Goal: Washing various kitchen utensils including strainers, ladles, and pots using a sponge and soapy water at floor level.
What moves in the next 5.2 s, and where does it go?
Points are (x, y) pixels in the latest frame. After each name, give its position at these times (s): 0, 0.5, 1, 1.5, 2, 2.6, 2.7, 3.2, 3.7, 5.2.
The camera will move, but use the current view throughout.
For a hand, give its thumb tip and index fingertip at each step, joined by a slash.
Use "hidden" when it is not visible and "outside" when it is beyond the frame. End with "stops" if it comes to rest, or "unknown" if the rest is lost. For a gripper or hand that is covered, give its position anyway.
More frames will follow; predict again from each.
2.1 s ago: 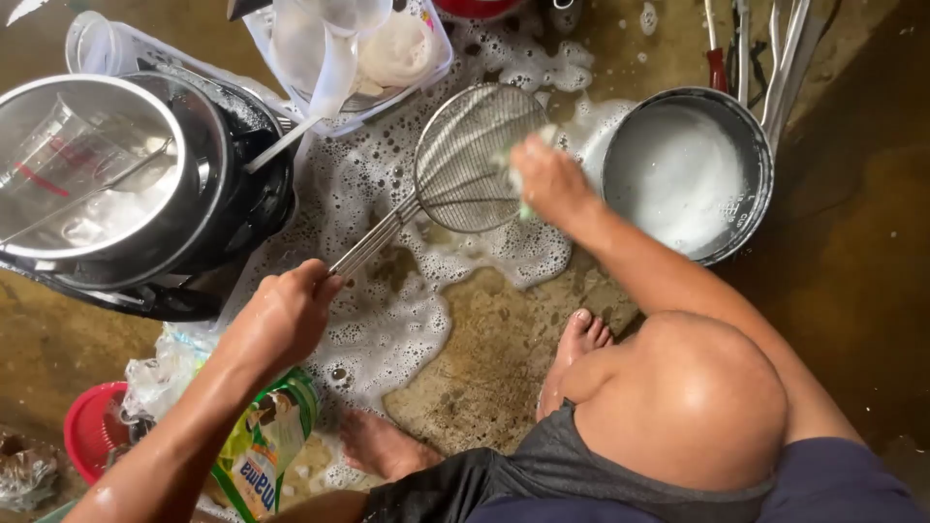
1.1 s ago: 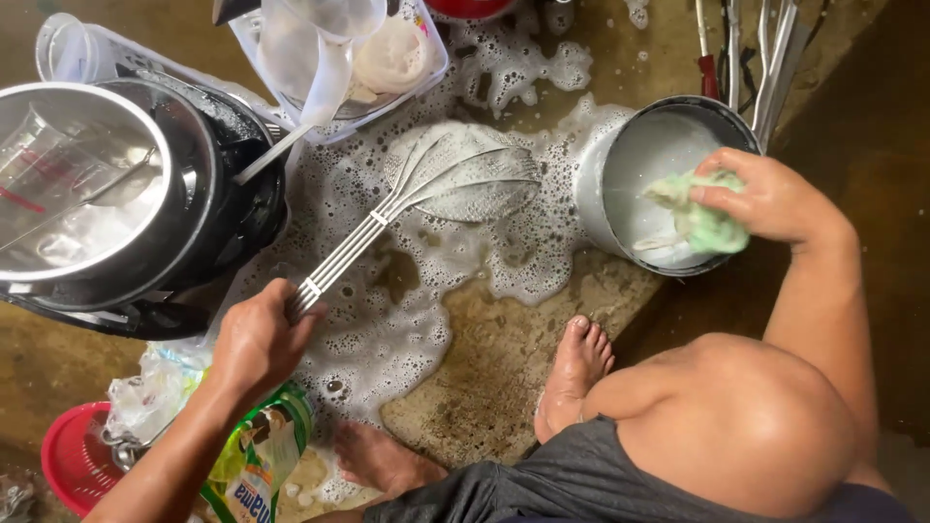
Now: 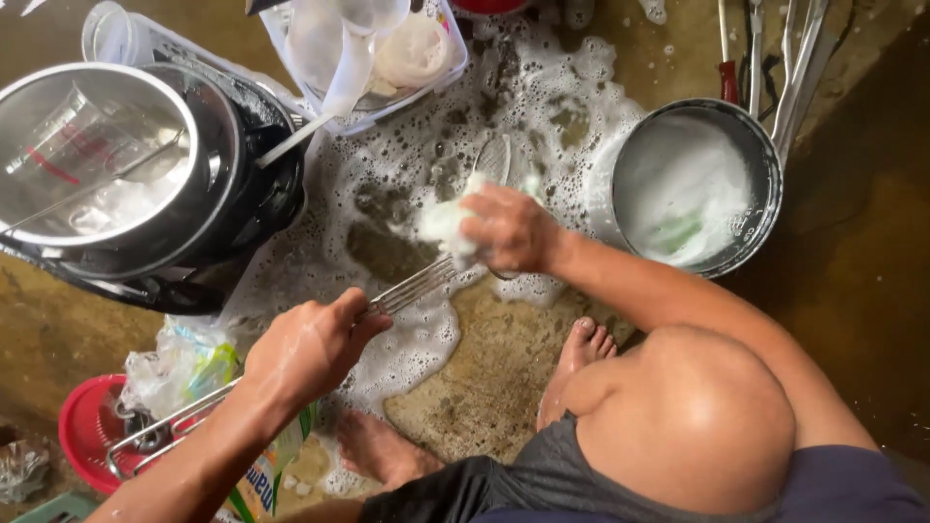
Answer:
wire mesh spider strainer: (448, 267) (454, 276) (425, 268) (400, 222) (406, 230) (642, 132) (623, 141) (680, 120) (686, 97) outside
pale green sponge: (458, 221) (527, 164) (456, 243) (575, 180) (665, 193) (622, 147) (653, 136) (716, 93) (542, 220) (660, 209)
left hand: (388, 322)/(356, 328) (375, 341)/(342, 332) (392, 310)/(365, 318) (330, 302)/(316, 309) (327, 304)/(317, 318) (566, 234)/(570, 242) (566, 251)/(563, 260) (515, 246)/(512, 266) (471, 208)/(510, 188) (397, 43)/(377, 92)
right hand: (451, 252)/(462, 237) (534, 172)/(527, 169) (455, 274)/(456, 259) (591, 183)/(595, 165) (644, 227)/(676, 178) (606, 153)/(639, 142) (627, 108)/(646, 101) (729, 62)/(746, 73) (501, 229)/(517, 210) (641, 214)/(653, 189)

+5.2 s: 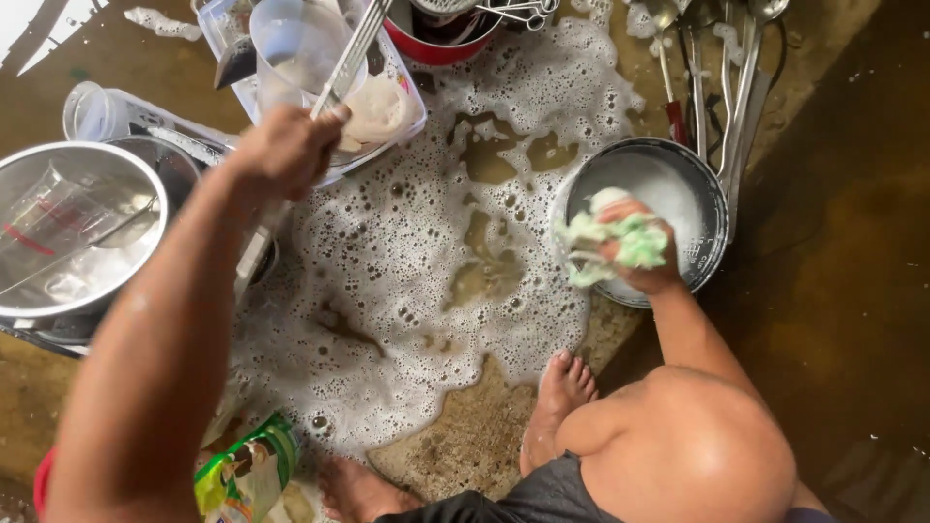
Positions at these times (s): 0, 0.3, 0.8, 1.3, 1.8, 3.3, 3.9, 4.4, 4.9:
wire mesh spider strainer: (363, 36) (304, 24) (339, 55) (366, 50) (390, 46) (248, 127) stops
pale green sponge: (613, 240) (632, 230) (612, 238) (632, 211) (630, 228) (611, 231) (650, 221) (539, 215) (474, 205)
ladle with dark red handle: (667, 80) (667, 80) (667, 80) (667, 80) (667, 80) (456, 257) (459, 321) (464, 280) (466, 272)
left hand: (340, 111)/(322, 157) (291, 62)/(272, 117) (271, 96)/(230, 117) unknown
right hand: (590, 248)/(599, 225) (611, 231)/(619, 217) (587, 254)/(587, 233) (611, 235)/(653, 193) (715, 128)/(721, 118) (603, 259)/(626, 216) (605, 264)/(619, 226) (555, 245)/(539, 215) (485, 205)/(476, 198)

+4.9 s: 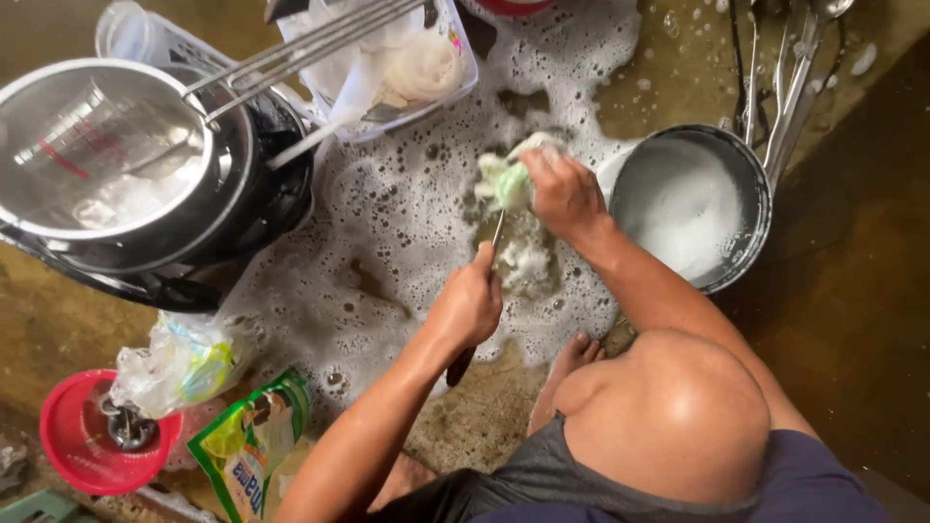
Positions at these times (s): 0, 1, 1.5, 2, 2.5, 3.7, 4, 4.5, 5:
pale green sponge: (513, 174) (530, 178) (505, 182) (557, 198) (585, 174) (588, 191) (592, 193) (572, 197) (537, 195)
ladle with dark red handle: (494, 244) (489, 242) (473, 230) (521, 247) (525, 223) (538, 246) (496, 212) (511, 234) (564, 193)
left hand: (500, 290)/(503, 281) (475, 294)/(479, 272) (456, 272)/(472, 240) (518, 275)/(527, 260) (533, 278)/(515, 280) (522, 302)/(519, 311) (460, 275)/(450, 287) (493, 295)/(487, 302) (550, 252)/(543, 249)
right hand: (526, 176)/(517, 167) (521, 191)/(539, 152) (508, 165)/(497, 161) (564, 162)/(540, 155) (590, 137)/(562, 129) (611, 166)/(558, 174) (590, 179)/(589, 122) (590, 173)/(580, 158) (606, 170)/(555, 161)

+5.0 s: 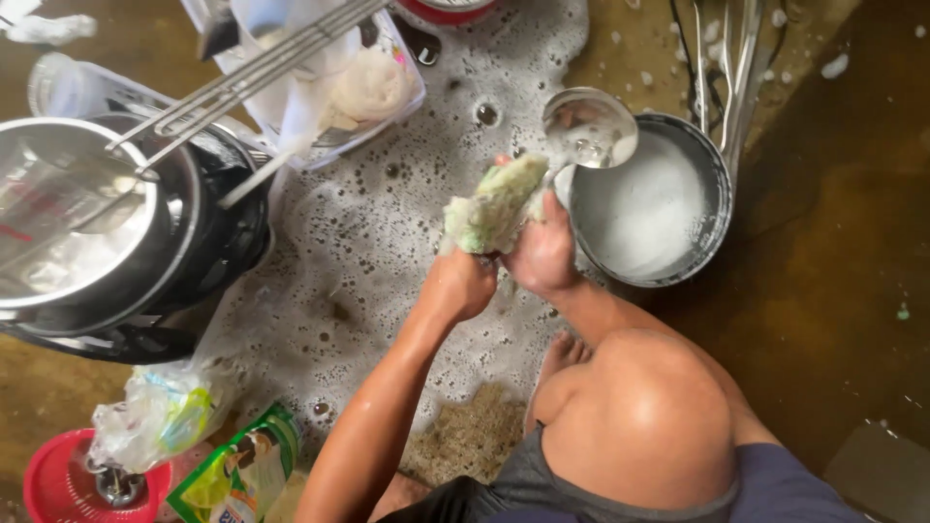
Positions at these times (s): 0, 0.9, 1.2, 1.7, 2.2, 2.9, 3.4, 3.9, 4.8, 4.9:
pale green sponge: (494, 206) (547, 198) (498, 219) (530, 238) (630, 208) (630, 208) (630, 208) (603, 192) (475, 234) (469, 231)
ladle with dark red handle: (530, 196) (567, 162) (527, 127) (441, 110) outside (362, 6) stops
small steel ladle with hooked handle: (700, 61) (700, 61) (700, 61) (700, 61) (700, 61) (746, 56) (531, 182) (433, 267) (472, 284) (467, 288)
left hand: (515, 263)/(510, 259) (496, 267)/(480, 228) (471, 228)/(454, 207) (470, 114)/(496, 158) outside (420, 61)/(413, 20) (523, 204)/(511, 197) (433, 240)/(460, 242) (489, 280)/(497, 287) (484, 270)/(494, 280)
right hand: (554, 175)/(503, 172) (565, 149)/(546, 161) (486, 202)/(486, 203) (508, 257)/(512, 231) (692, 172)/(688, 150) (730, 72)/(727, 62) (524, 214)/(499, 222) (605, 221)/(613, 191) (482, 211)/(490, 220) (474, 207)/(481, 211)

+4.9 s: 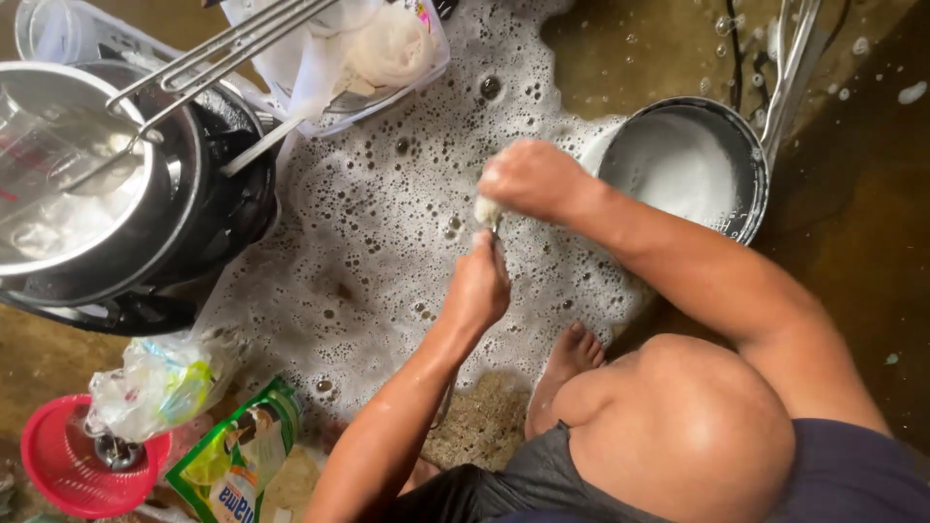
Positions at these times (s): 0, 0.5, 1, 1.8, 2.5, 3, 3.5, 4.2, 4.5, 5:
pale green sponge: (488, 208) (560, 171) (579, 188) (509, 193) (573, 156) (600, 134) (513, 225) (653, 191) stops
small steel ladle with hooked handle: (482, 269) (524, 245) (452, 232) (463, 248) (557, 199) (604, 135) (491, 89) outside outside outside
perforated steel skimmer: (782, 49) (782, 49) (782, 49) (782, 49) (782, 49) (782, 49) (782, 49) (782, 49) (782, 49) (818, 42)
left hand: (503, 252)/(511, 262) (537, 233)/(552, 240) (452, 201)/(487, 228) (470, 240)/(472, 293) (550, 251)/(543, 252) (506, 237)/(507, 236) (509, 139)/(521, 151) outside outside outside
right hand: (494, 182)/(501, 186) (566, 137)/(563, 119) (587, 157)/(552, 154) (500, 229)/(486, 212) (564, 143)/(586, 114) (562, 141)/(563, 125) (473, 247)/(495, 234) (662, 235)/(670, 181) (782, 150)/(786, 142) (801, 89)/(806, 92)

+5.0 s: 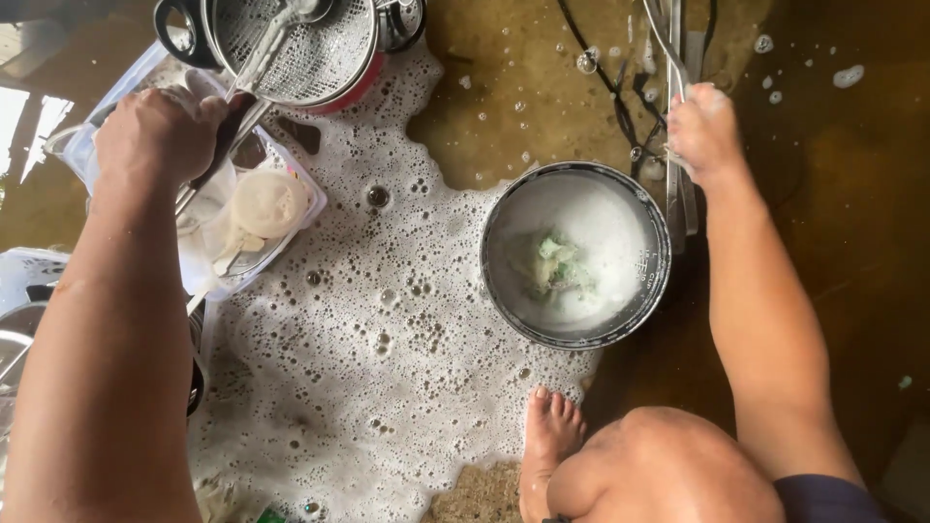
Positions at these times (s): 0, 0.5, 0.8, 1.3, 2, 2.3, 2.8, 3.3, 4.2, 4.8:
pale green sponge: (558, 264) (558, 264) (558, 264) (558, 264) (563, 263) (568, 225) (554, 286) (527, 233) (340, 256) (432, 164)
small steel ladle with hooked handle: (250, 73) (276, 53) (276, 53) (276, 53) (276, 53) hidden hidden hidden hidden hidden
perforated steel skimmer: (674, 65) (651, 100) (573, 134) (449, 256) (399, 319) (371, 332) (340, 323) (264, 371) (275, 423) (364, 382)
left hand: (220, 95)/(185, 148) (306, 163)/(287, 145) (428, 241)/(417, 219) (461, 316)/(462, 304) (397, 388)/(415, 370) (387, 417)/(408, 387) (336, 398)/(341, 391) (215, 473)/(228, 468) outside (316, 509)/(316, 477)
right hand: (679, 111)/(682, 115) (690, 186)/(687, 178) (598, 238)/(591, 225) (443, 386)/(437, 386) (560, 309)/(558, 268) (553, 292)/(562, 238) (561, 305)/(564, 289) (556, 233)/(547, 186) (328, 265)/(333, 249) (461, 161)/(385, 176)

